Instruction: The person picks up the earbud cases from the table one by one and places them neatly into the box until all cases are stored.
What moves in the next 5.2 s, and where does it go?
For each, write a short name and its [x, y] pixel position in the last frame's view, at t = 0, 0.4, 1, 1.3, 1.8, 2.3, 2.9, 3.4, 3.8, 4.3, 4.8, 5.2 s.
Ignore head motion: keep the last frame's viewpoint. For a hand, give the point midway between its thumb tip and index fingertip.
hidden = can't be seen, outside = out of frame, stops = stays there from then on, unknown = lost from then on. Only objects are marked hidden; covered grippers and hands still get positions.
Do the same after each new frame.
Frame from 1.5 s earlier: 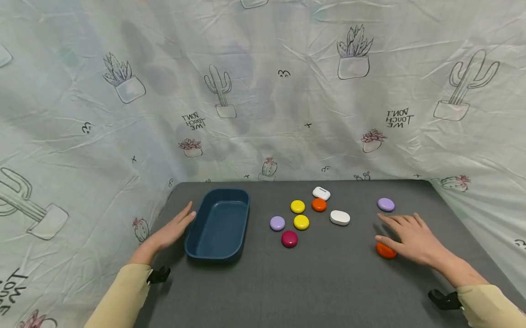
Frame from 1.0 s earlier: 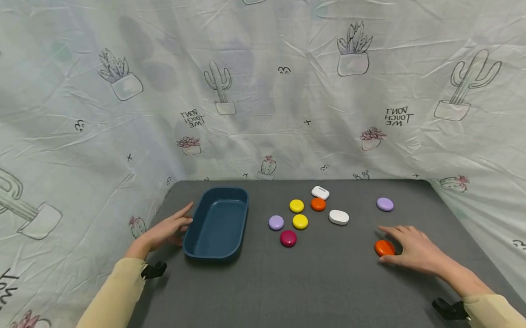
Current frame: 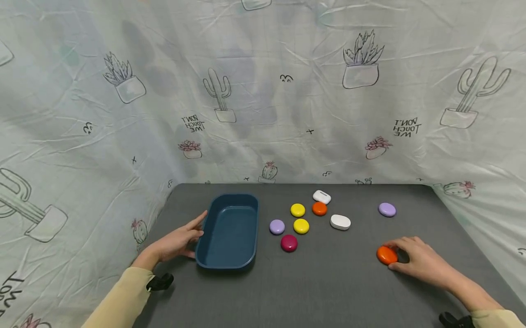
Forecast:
round orange earbud case: [387, 255] [387, 254] [385, 252] [385, 252] [384, 251] [355, 224] [292, 202] [261, 206] [249, 216] [247, 226] [250, 229] [251, 229]
right hand: [385, 261] [385, 260] [384, 256] [382, 256] [382, 255] [351, 227] [290, 206] [258, 209] [246, 219] [244, 230] [245, 228] [250, 222]

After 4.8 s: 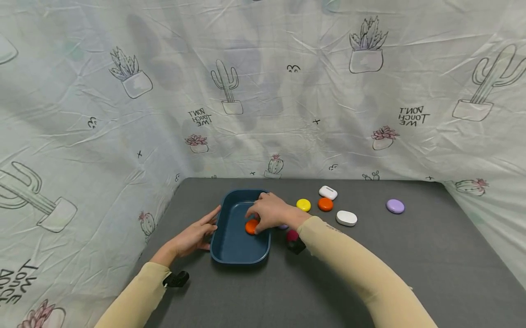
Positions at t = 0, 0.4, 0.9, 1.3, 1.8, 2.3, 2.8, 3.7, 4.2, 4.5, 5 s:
right hand: [247, 226] [252, 220] [291, 208] [319, 205] [342, 211] [346, 218] stops

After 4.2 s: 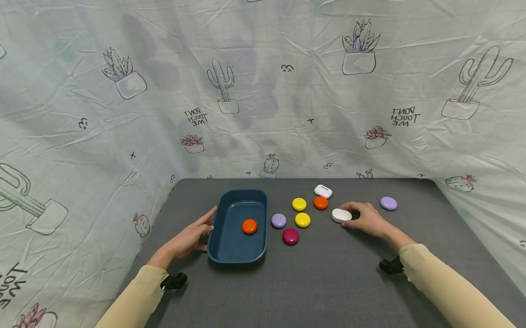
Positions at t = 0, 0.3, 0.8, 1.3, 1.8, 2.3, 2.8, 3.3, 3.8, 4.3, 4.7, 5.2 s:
white oval earbud case: [342, 215] [342, 216] [342, 216] [339, 213] [310, 201] [267, 203] [246, 215] [237, 223] [230, 230] stops
right hand: [339, 218] [339, 217] [340, 218] [337, 215] [307, 205] [264, 207] [242, 219] [231, 225] [231, 221] [253, 208] [288, 200] [337, 193]

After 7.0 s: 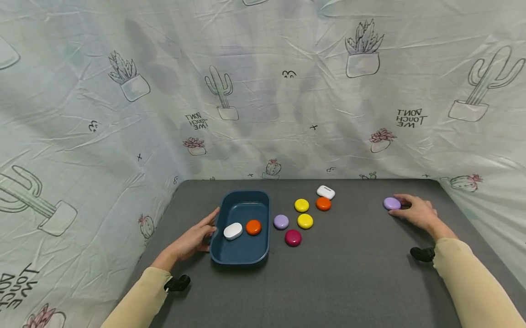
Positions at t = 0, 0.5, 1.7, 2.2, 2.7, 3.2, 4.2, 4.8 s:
round lavender earbud case: [392, 203] [392, 203] [351, 194] [304, 199] [269, 207] [249, 228] [249, 247] [249, 247]
right hand: [393, 203] [393, 203] [350, 196] [301, 201] [266, 210] [247, 231] [253, 228] [277, 209]

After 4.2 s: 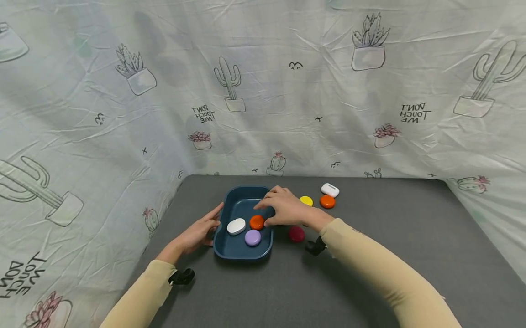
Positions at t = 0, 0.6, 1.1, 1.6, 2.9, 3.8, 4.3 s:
round orange earbud case: [327, 201] [327, 201] [327, 201] [327, 201] [329, 208] stops
right hand: [257, 218] [281, 201] [310, 191] [326, 192] [329, 210] stops

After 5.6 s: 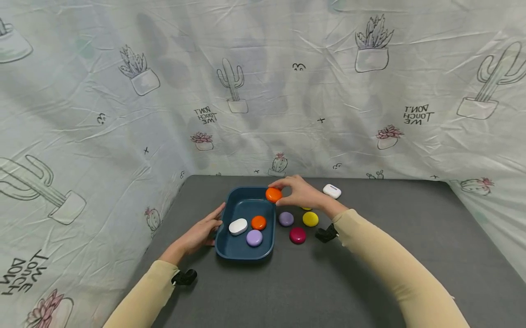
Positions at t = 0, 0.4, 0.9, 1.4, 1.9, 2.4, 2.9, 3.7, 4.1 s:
round orange earbud case: [274, 194] [259, 202] [250, 211] [250, 215] [264, 217] stops
left hand: [220, 214] [220, 218] [220, 218] [219, 218] [219, 218] [218, 219] [218, 226] stops
right hand: [270, 197] [256, 205] [246, 213] [246, 212] [260, 200] [280, 194] [307, 193] [333, 191] [337, 189]

